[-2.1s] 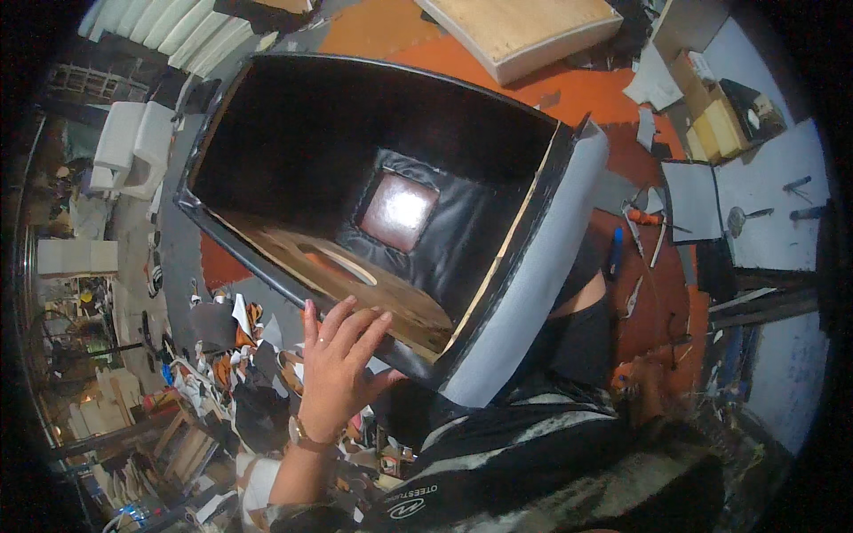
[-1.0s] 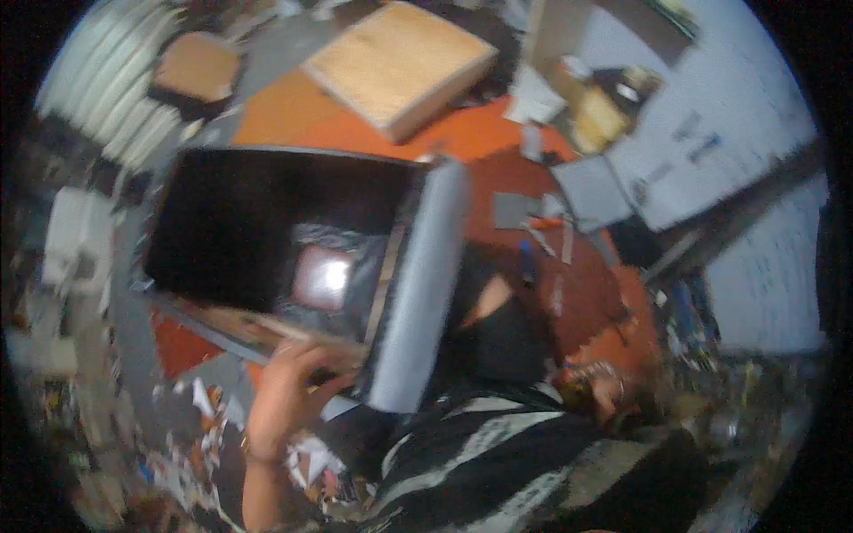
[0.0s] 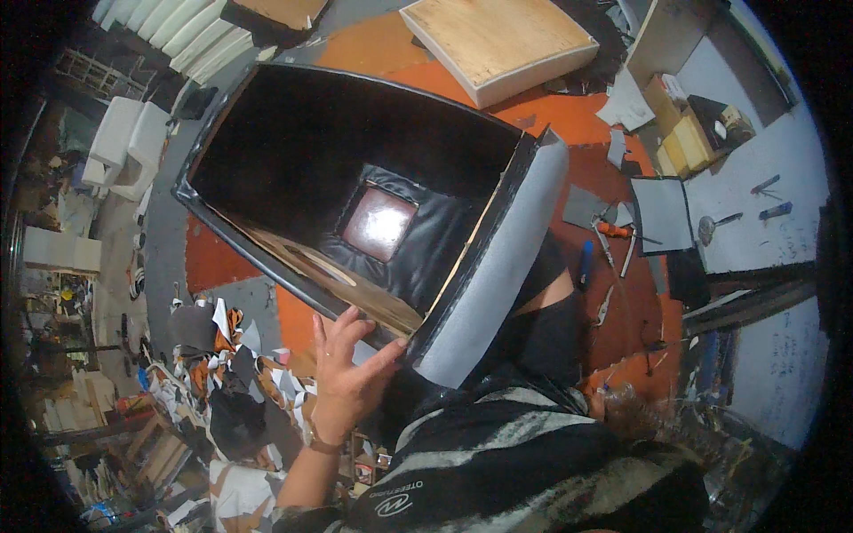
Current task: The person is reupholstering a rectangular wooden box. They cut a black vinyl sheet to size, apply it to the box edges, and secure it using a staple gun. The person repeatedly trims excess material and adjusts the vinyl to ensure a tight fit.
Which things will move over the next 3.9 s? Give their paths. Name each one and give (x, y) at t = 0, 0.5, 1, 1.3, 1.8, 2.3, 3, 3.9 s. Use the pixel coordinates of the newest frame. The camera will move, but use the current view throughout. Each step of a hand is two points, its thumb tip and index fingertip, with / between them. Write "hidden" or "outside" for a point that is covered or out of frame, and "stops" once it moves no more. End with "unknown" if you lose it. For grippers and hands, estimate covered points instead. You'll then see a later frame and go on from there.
black vinyl-covered wooden box: (373, 211) (369, 208) (367, 207) (358, 209) (355, 202) (343, 200) (336, 201) (334, 203)
yellow pneumatic staple gun: hidden hidden hidden (639, 347) (613, 226) (476, 314) (449, 314) (449, 315)
left hand: (387, 367)/(399, 347) (394, 367)/(402, 352) (428, 381)/(409, 354) (430, 374)/(420, 353) (414, 348)/(424, 347) (405, 356)/(423, 345) (414, 361)/(427, 354) (421, 365)/(431, 357)
right hand: (595, 388)/(595, 395) (596, 379)/(598, 381) (603, 383)/(605, 383) (631, 347)/(632, 342) (627, 207)/(569, 186) (506, 289)/(441, 298) (478, 294)/(427, 302) (477, 292)/(430, 297)

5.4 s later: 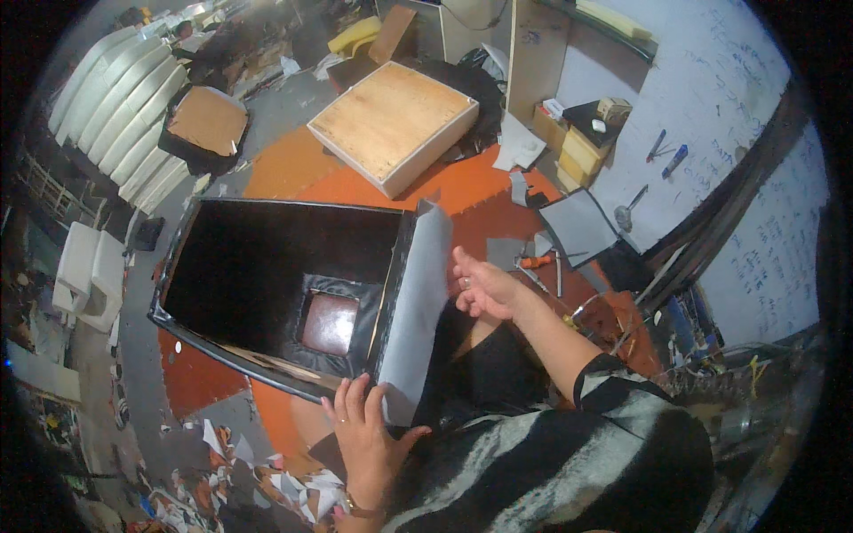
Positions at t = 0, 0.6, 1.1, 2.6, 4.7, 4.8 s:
black vinyl-covered wooden box: (300, 296) (293, 301) (298, 308) (269, 343) (272, 359) (270, 359)
left hand: (424, 430)/(381, 391) (349, 389)/(330, 387) (356, 395)/(298, 381) (318, 448)/(305, 436) (325, 465)/(318, 464) (324, 465)/(317, 464)
right hand: (453, 257)/(447, 280) (356, 246)/(371, 247) (379, 302)/(399, 288) (349, 375)/(340, 343) (318, 447)/(304, 452) (317, 448)/(303, 452)

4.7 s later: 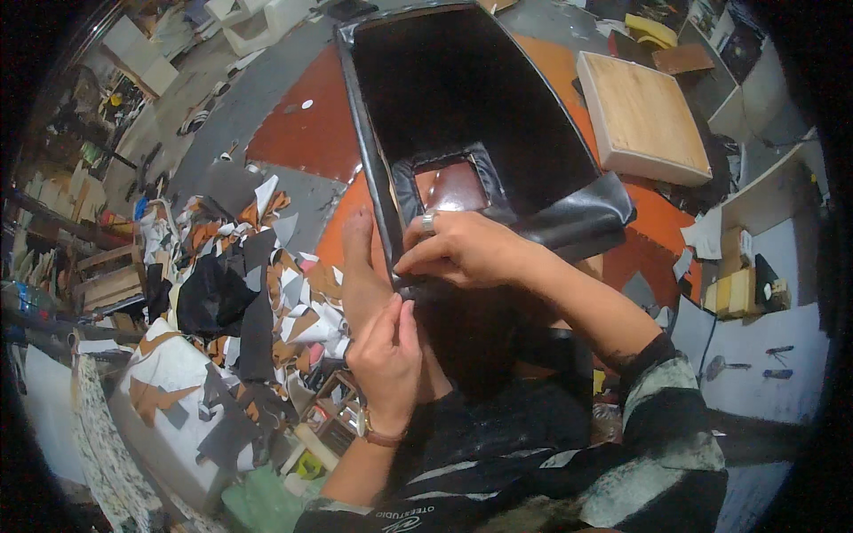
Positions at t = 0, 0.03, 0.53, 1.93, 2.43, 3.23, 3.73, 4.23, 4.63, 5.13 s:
black vinyl-covered wooden box: (473, 167) (472, 165) (476, 163) (480, 159) (478, 160) (471, 165) (467, 163) (461, 182) (485, 221) (447, 209)
left hand: (407, 305)/(397, 298) (407, 305)/(397, 297) (410, 306)/(396, 296) (402, 308)/(391, 295) (408, 315)/(398, 307) (422, 324)/(417, 306) (425, 325)/(418, 312) (353, 327)/(347, 309) (362, 359)/(359, 346) (350, 338)/(338, 324)
right hand: (423, 283)/(402, 275) (422, 283)/(402, 274) (420, 287)/(400, 282) (418, 297)/(410, 291) (425, 298)/(413, 291) (442, 305)/(423, 292) (483, 304)/(467, 269) (452, 337)/(456, 289) (469, 388)/(476, 339) (454, 365)/(463, 311)

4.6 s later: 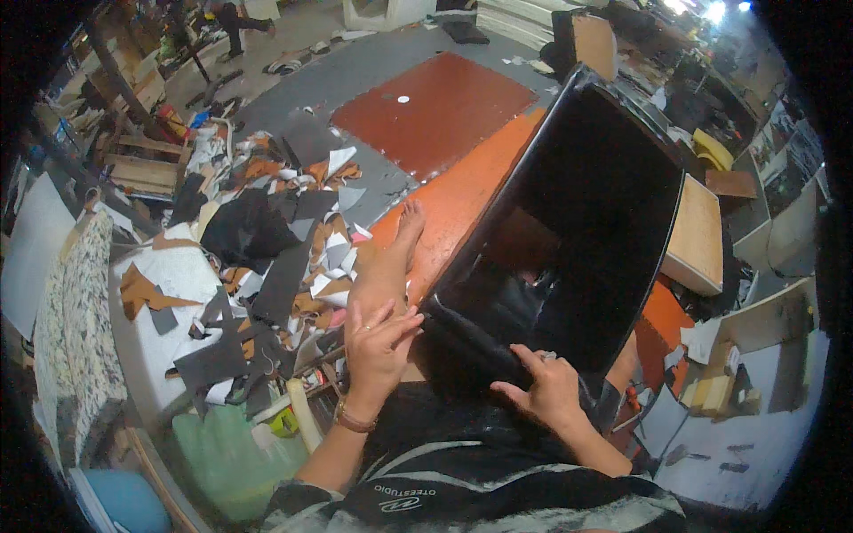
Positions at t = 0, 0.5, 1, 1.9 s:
black vinyl-covered wooden box: (560, 253) (536, 234) stops
left hand: (414, 331)/(418, 319) (411, 309)/(405, 293) (396, 292)/(396, 289) (400, 296)/(399, 286)
right hand: (495, 387)/(515, 347) (496, 361)/(516, 318) (479, 334)/(499, 295) (478, 332)/(499, 298)

